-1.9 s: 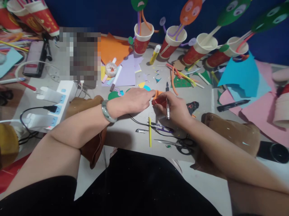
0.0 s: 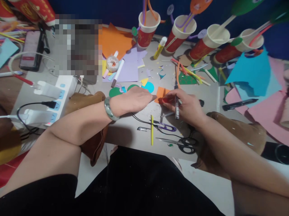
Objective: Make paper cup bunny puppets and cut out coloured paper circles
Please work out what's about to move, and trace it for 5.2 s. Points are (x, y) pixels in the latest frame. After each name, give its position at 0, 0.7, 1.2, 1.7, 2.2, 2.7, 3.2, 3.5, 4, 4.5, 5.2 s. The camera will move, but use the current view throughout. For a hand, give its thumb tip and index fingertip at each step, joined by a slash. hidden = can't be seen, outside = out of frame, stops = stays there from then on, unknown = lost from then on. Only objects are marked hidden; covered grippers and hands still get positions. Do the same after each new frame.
black gel pen: (177, 104) (176, 104) (176, 103) (179, 105) (174, 105) (174, 105) (173, 104) (173, 104) (174, 104) (187, 78) (175, 80)
left hand: (147, 99)/(148, 103) (149, 100)/(150, 104) (157, 104)/(162, 104) (155, 103)/(160, 104) (153, 104)/(161, 103) (151, 103)/(161, 103) (149, 104)/(161, 103) (149, 103)/(162, 103) (150, 103)/(162, 104) (149, 104)/(161, 102) (141, 106)/(161, 101)
right hand: (161, 102)/(164, 98) (160, 102)/(164, 100) (160, 102)/(164, 98) (169, 105)/(166, 101) (165, 103)/(163, 99) (164, 103)/(162, 99) (163, 103)/(163, 100) (163, 102)/(162, 100) (163, 102)/(163, 98) (177, 76)/(166, 87) (159, 90)/(166, 93)

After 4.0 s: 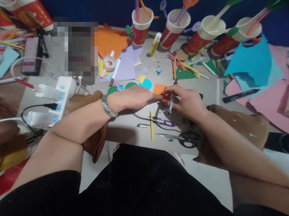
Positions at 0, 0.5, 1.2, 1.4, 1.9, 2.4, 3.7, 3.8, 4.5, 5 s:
orange paper square: (160, 89) (163, 89) (158, 86) (157, 85) (159, 85) (161, 87) (162, 96) (161, 96) (159, 97) (159, 97)
black gel pen: (172, 100) (183, 72) (171, 74) (170, 74) (172, 77) (184, 79) (179, 109) (179, 110) (169, 116) (175, 115)
left hand: (148, 100)/(160, 100) (148, 101)/(159, 98) (139, 103)/(159, 98) (139, 102)/(159, 98) (138, 103)/(160, 98) (141, 105)/(159, 98) (140, 105)/(163, 96) (140, 104)/(162, 96) (141, 103)/(161, 96) (139, 105)/(162, 96)
right hand: (161, 98)/(162, 94) (172, 71)/(164, 83) (156, 86)/(163, 89) (155, 87)/(162, 91) (159, 86)/(166, 91) (161, 87)/(170, 96) (163, 102)/(164, 106) (162, 103)/(163, 107) (158, 109)/(160, 111) (164, 108)/(166, 111)

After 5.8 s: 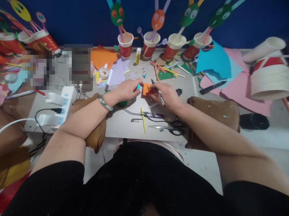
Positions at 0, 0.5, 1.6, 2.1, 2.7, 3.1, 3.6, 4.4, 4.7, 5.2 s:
orange paper square: (147, 90) (147, 90) (151, 89) (156, 87) (181, 92) (177, 96) (157, 70) (65, 17) (72, 20) (116, 27)
black gel pen: (159, 94) (198, 81) (183, 75) stops
small red cap: (153, 92) (192, 80) (194, 83) stops
left hand: (137, 91)/(143, 87) (135, 90)/(139, 89) (140, 90)/(143, 83) (142, 87)/(140, 87) (169, 75)/(161, 71) (152, 80)/(149, 80) (136, 61)/(138, 58) (47, 10)/(59, 16) (44, 7)/outside (101, 27)/(108, 33)
right hand: (150, 94)/(149, 90) (190, 83)/(190, 76) (154, 88)/(157, 87) (156, 87)/(160, 86) (162, 87)/(169, 88) (156, 86)/(160, 86) (166, 115)/(165, 114) (196, 101)/(198, 98) (208, 104)/(207, 99) (193, 120)/(192, 119)

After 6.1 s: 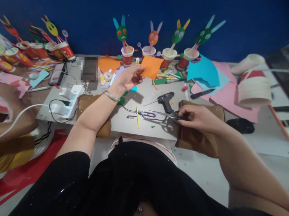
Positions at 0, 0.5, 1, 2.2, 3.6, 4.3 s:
orange paper square: (151, 67) (141, 65) (144, 65) (161, 78) (147, 67) (147, 69)
black-handled scissors: (173, 116) (156, 108) (163, 100) (180, 68) (154, 82) (153, 82)
left hand: (144, 66)/(140, 68) (136, 66)/(132, 67) (139, 67)/(133, 69) (163, 82)/(155, 86) (155, 70)/(150, 77) (156, 71)/(151, 80)
right hand: (176, 119)/(180, 117) (160, 106)/(164, 107) (167, 101)/(170, 102) (160, 80)/(170, 82) (148, 95)/(155, 98) (150, 92)/(154, 98)

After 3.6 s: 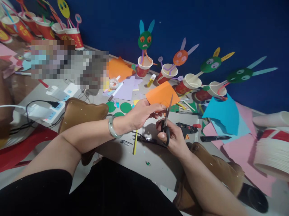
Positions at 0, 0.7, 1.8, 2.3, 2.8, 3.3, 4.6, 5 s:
right hand: (153, 132)/(160, 132) (157, 133)/(158, 132) (161, 134)/(162, 134) (162, 135)/(164, 136) (162, 135)/(165, 137) (163, 136)/(166, 137) (161, 136)/(166, 138) (160, 135)/(167, 137)

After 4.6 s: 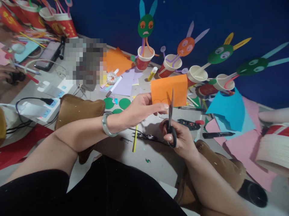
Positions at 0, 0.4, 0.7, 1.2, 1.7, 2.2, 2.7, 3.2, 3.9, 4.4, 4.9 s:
orange paper square: (169, 91) (170, 93) (170, 93) (174, 93) (178, 92) (176, 93) (176, 94) (178, 95) (179, 96) (179, 99) (179, 101)
left hand: (177, 106)/(163, 109) (175, 107)/(164, 109) (177, 107)/(163, 110) (172, 106)/(161, 109) (171, 105)/(161, 106) (172, 106)/(161, 110) (171, 107)/(160, 109) (174, 105)/(160, 109) (180, 105)/(161, 110) (179, 107)/(161, 112) (178, 107)/(160, 112)

